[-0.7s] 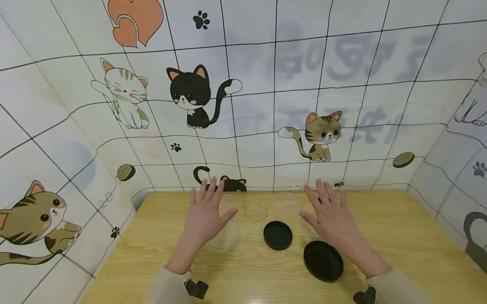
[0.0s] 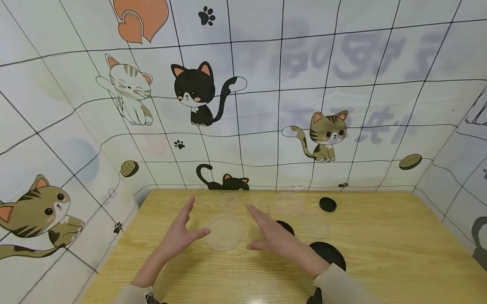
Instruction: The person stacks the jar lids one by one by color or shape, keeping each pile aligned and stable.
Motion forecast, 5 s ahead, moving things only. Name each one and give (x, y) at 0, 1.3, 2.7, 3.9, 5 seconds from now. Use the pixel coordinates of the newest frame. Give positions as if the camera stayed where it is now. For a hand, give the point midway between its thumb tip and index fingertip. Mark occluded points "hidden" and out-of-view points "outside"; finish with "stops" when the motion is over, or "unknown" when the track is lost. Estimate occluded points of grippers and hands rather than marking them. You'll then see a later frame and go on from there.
largest clear plastic lid: (224, 232) (222, 232) (231, 242) (247, 267) (247, 267)
left hand: (205, 213) (209, 231) (217, 244) (233, 267) (231, 266)
right hand: (250, 225) (238, 234) (248, 241) (266, 267) (266, 266)

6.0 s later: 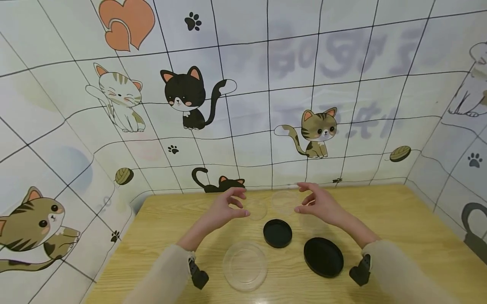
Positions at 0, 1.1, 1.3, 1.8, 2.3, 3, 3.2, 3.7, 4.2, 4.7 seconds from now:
large clear plastic lid: (285, 202) (285, 202) (285, 202) (286, 202) (286, 202) (285, 201) (284, 200) (277, 204) (262, 222) (247, 246)
left hand: (251, 203) (277, 197) (277, 198) (278, 199) (279, 205) (278, 200) (276, 198) (269, 206) (253, 224) (239, 248)
right hand: (298, 197) (300, 197) (298, 199) (296, 202) (296, 204) (295, 199) (295, 198) (288, 204) (275, 221) (260, 244)

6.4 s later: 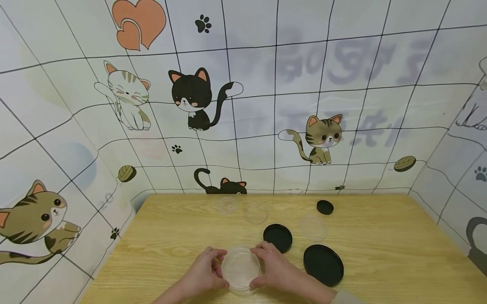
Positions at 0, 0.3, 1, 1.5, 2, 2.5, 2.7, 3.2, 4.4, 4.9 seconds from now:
medium clear plastic lid: (313, 228) (313, 228) (313, 228) (313, 228) (313, 228) (313, 228) (313, 228) (313, 226) (312, 225) (297, 224)
left hand: (230, 270) (228, 266) (237, 236) (249, 221) (277, 215) (301, 214) (303, 215) (307, 221) (307, 223) (289, 222)
right hand: (251, 270) (252, 262) (289, 223) (310, 217) (324, 218) (332, 222) (332, 225) (329, 225) (323, 226) (309, 224)

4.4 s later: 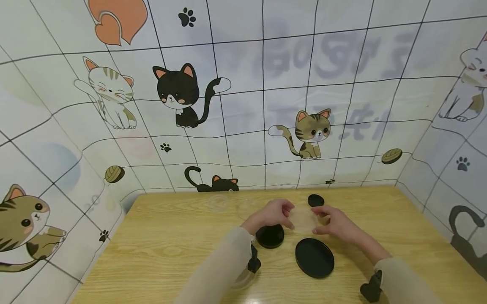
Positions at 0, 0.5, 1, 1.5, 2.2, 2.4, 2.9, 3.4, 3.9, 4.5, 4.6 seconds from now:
medium clear plastic lid: (303, 220) (288, 219) (258, 232) (240, 249) (231, 262) stops
left hand: (298, 218) (281, 217) (251, 233) (234, 248) (223, 264) (223, 264) (222, 262) (223, 240) (234, 219) (239, 209) (240, 210)
right hand: (314, 220) (299, 219) (270, 233) (252, 245) (242, 261) (242, 263) (244, 259) (255, 230) (259, 211) (261, 205) (260, 206)

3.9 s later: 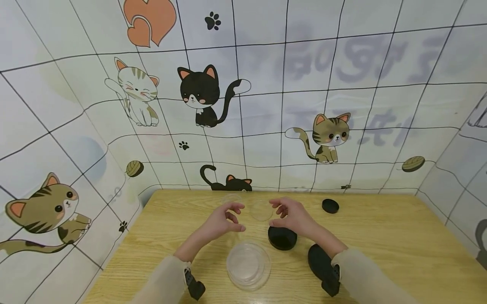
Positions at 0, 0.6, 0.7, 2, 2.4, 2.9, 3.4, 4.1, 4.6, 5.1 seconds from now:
small clear plastic lid: (261, 209) (261, 209) (261, 209) (261, 208) (254, 216) (245, 241) (244, 256) stops
left hand: (248, 218) (252, 210) (253, 210) (257, 208) (251, 217) (241, 243) (240, 258) (240, 260) stops
right hand: (273, 212) (274, 207) (274, 207) (271, 208) (265, 217) (257, 242) (254, 256) (253, 260) stops

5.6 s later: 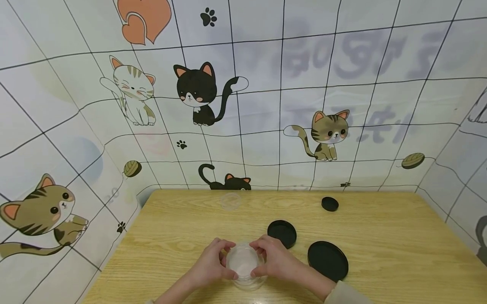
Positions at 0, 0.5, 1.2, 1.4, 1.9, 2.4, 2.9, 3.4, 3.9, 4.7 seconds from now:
smallest clear plastic lid: (231, 200) (231, 200) (231, 200) (231, 200) (231, 200) (232, 200) (232, 204) (233, 210) (238, 223) (241, 257)
left hand: (239, 262) (237, 255) (225, 210) (224, 205) (224, 201) (227, 203) (230, 207) (231, 213) (234, 225) (240, 258)
right hand: (252, 261) (252, 252) (237, 210) (236, 205) (241, 202) (244, 201) (241, 207) (243, 212) (249, 224) (254, 255)

